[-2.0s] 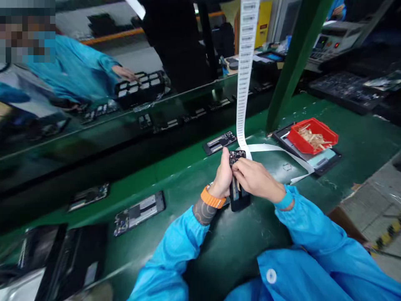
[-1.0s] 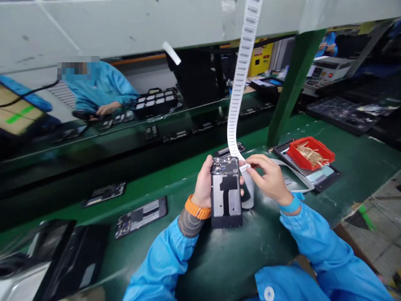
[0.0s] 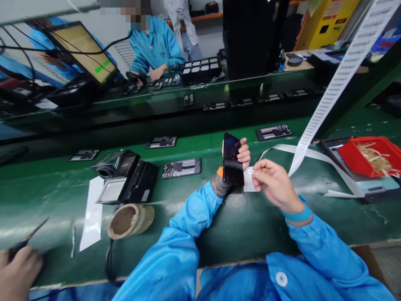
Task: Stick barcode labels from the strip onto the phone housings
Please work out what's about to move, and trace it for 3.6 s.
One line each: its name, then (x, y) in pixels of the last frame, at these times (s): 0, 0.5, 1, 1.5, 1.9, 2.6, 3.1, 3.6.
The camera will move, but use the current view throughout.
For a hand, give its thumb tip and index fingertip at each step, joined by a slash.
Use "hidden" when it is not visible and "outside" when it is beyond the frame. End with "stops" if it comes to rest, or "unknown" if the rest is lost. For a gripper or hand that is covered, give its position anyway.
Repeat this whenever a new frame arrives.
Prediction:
black phone housing: (232, 160) (241, 157) (208, 149) (239, 165) (234, 177) (234, 178) (236, 180) (230, 174)
small barcode label: (251, 171) (236, 181) hidden hidden hidden hidden hidden hidden
left hand: (233, 140)/(242, 142) (239, 138)/(254, 133) (201, 133)/(211, 138) (235, 139)/(255, 143) (246, 174)/(256, 170) (246, 177)/(257, 168) (242, 161)/(258, 166) (237, 148)/(251, 163)
right hand: (253, 170)/(255, 171) (234, 178)/(239, 182) (255, 168)/(253, 164) (257, 166)/(258, 170) (259, 168)/(260, 170) (267, 163)/(266, 168) (267, 163)/(266, 165) (264, 167)/(266, 169)

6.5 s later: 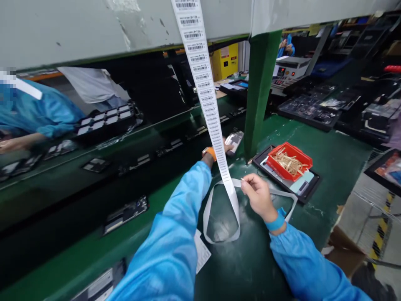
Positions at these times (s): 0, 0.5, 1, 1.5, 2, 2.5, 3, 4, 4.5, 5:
black phone housing: (234, 142) (154, 257) (194, 258) (192, 269) (190, 267) (178, 268) (176, 281) (185, 270) (177, 265) (161, 263)
left hand: (237, 146)/(231, 142) (129, 238)/(176, 223) (179, 223)/(203, 228) (176, 233)/(201, 227) (178, 231)/(187, 238) (145, 252)/(177, 224) (153, 261)/(184, 224) (166, 243)/(180, 231) (154, 255)/(169, 230) (154, 277)/(162, 229)
right hand: (241, 180)/(242, 184) (194, 244)/(201, 244) (176, 278)/(193, 269) (182, 270)/(197, 267) (180, 271)/(197, 267) (180, 275)/(186, 260) (170, 286)/(185, 279) (181, 271)/(188, 271) (185, 263)/(191, 244) (183, 279)/(182, 280)

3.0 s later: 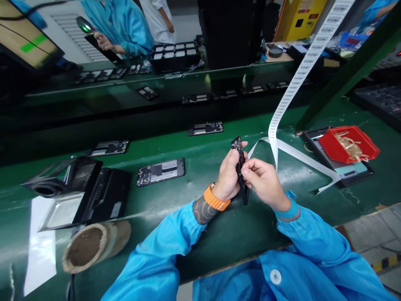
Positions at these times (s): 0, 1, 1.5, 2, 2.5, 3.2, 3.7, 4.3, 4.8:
black phone housing: (241, 171) (241, 172) (237, 166) (233, 156) (241, 162) (258, 151) (258, 152) (225, 154) (228, 151)
white barcode label strip: (300, 75) (300, 75) (300, 75) (300, 75) (300, 75) (308, 42) (301, 47) (306, 61) (306, 61)
small barcode label: hidden hidden hidden hidden hidden (283, 140) (280, 141) (231, 183) (228, 183)
left hand: (236, 147)/(247, 144) (241, 144)/(242, 147) (234, 146)/(233, 144) (235, 156)/(233, 138) (228, 132)/(257, 142) (249, 117)/(281, 136) (245, 123)/(271, 132) (232, 137)/(238, 140) (230, 133)/(241, 128)
right hand: (240, 169)/(244, 175) (241, 169)/(244, 173) (241, 168)/(249, 158) (241, 175)/(241, 174) (280, 139)/(281, 138) (281, 143)/(282, 137) (286, 143)/(283, 145) (229, 183)/(237, 183) (228, 180)/(233, 183)

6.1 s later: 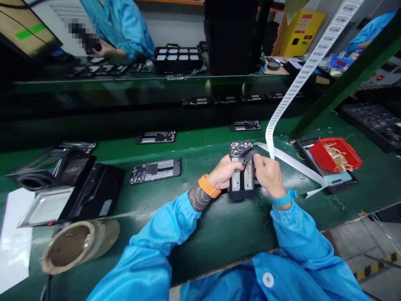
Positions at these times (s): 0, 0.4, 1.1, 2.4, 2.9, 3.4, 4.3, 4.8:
black phone housing: (242, 171) (238, 169) (237, 167) hidden (172, 85) (153, 90) stops
black phone housing: (245, 125) (245, 125) (245, 125) (245, 125) (245, 125) (284, 102) (238, 180) (234, 179)
left hand: (247, 169)/(246, 160) (246, 148)/(247, 155) (224, 137)/(244, 152) unknown
right hand: (255, 154)/(260, 172) (249, 164)/(244, 162) (244, 167)/(243, 170) unknown

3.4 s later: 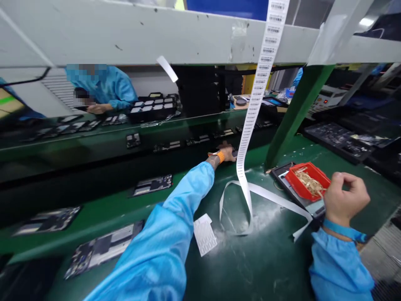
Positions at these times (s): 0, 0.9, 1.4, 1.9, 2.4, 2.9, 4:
black phone housing: (233, 155) (214, 222) (209, 231) (203, 221) (210, 235) hidden (201, 252)
white barcode label strip: (256, 99) (256, 99) (256, 99) (256, 99) (256, 99) (256, 99) (229, 121)
left hand: (236, 154)/(229, 147) (212, 209)/(213, 203) (203, 216)/(217, 207) (175, 194)/(208, 203) (191, 202)/(216, 222) unknown
right hand: (333, 177)/(331, 181) (220, 214)/(218, 202) (216, 225)/(215, 228) (210, 248)/(213, 254) (203, 235)/(199, 237) (216, 235)/(219, 244) (235, 223)/(231, 215)

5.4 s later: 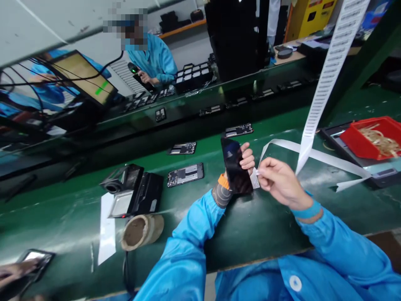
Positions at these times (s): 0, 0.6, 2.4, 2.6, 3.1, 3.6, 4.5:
black phone housing: (236, 166) (238, 157) (184, 111) (183, 107) stops
black phone housing: (238, 130) (238, 130) (238, 130) (257, 122) (272, 145) (261, 170) (253, 166)
small barcode label: (256, 172) (238, 184) hidden hidden hidden hidden hidden
left hand: (240, 143)/(248, 147) (235, 136)/(246, 135) (213, 96)/(209, 95) (253, 132)/(254, 114) (272, 154)/(262, 133) (266, 150)/(264, 149) (235, 139)/(261, 147)
right hand: (258, 168)/(263, 171) (238, 181)/(243, 185) (283, 145)/(277, 152) (278, 149)/(276, 153) (270, 154)/(275, 140) (275, 153)/(269, 150) (266, 169)/(267, 174)

